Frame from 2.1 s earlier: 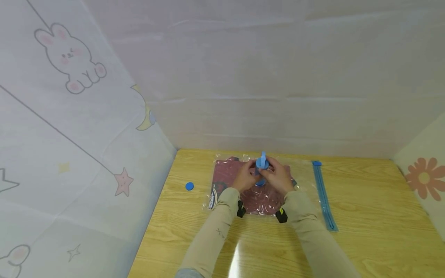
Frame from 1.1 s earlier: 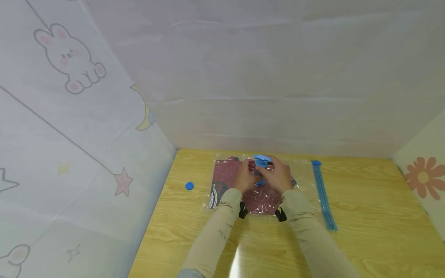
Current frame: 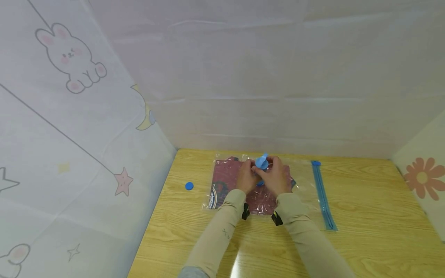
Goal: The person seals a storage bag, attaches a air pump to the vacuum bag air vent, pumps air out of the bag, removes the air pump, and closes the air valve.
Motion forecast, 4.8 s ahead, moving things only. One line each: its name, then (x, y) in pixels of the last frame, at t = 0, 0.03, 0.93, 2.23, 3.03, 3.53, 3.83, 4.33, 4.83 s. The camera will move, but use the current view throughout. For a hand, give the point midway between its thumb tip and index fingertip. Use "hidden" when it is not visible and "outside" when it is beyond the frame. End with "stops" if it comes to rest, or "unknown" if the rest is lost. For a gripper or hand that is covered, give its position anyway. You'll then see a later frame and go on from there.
blue hand air pump: (261, 169) (261, 169) (261, 169) (262, 168) (263, 176) (266, 177) (274, 180) (308, 182) (339, 195)
left hand: (264, 168) (264, 168) (265, 168) (266, 168) (265, 172) (268, 176) (262, 187) (248, 194) (248, 194)
right hand: (265, 163) (265, 163) (267, 162) (269, 161) (271, 182) (274, 186) (283, 188) (319, 192) (350, 206)

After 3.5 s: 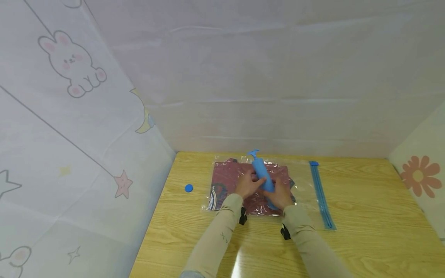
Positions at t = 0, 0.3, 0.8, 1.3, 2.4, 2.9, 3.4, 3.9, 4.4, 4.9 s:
blue hand air pump: (264, 178) (273, 181) (306, 182) (336, 195) (341, 201) (344, 204) stops
left hand: (266, 176) (261, 187) (247, 195) (247, 195) unknown
right hand: (272, 186) (281, 189) (317, 191) (348, 205) (354, 200) (315, 196) (299, 206) stops

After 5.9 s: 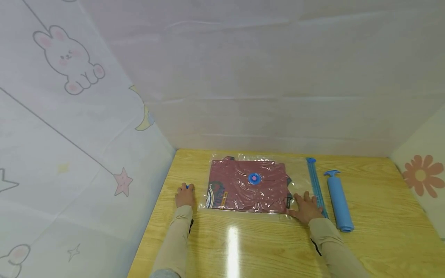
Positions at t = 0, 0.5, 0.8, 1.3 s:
round blue valve cap: (187, 187) (191, 186) (207, 179) (231, 175)
left hand: (196, 191) (199, 190) (213, 182) (236, 175)

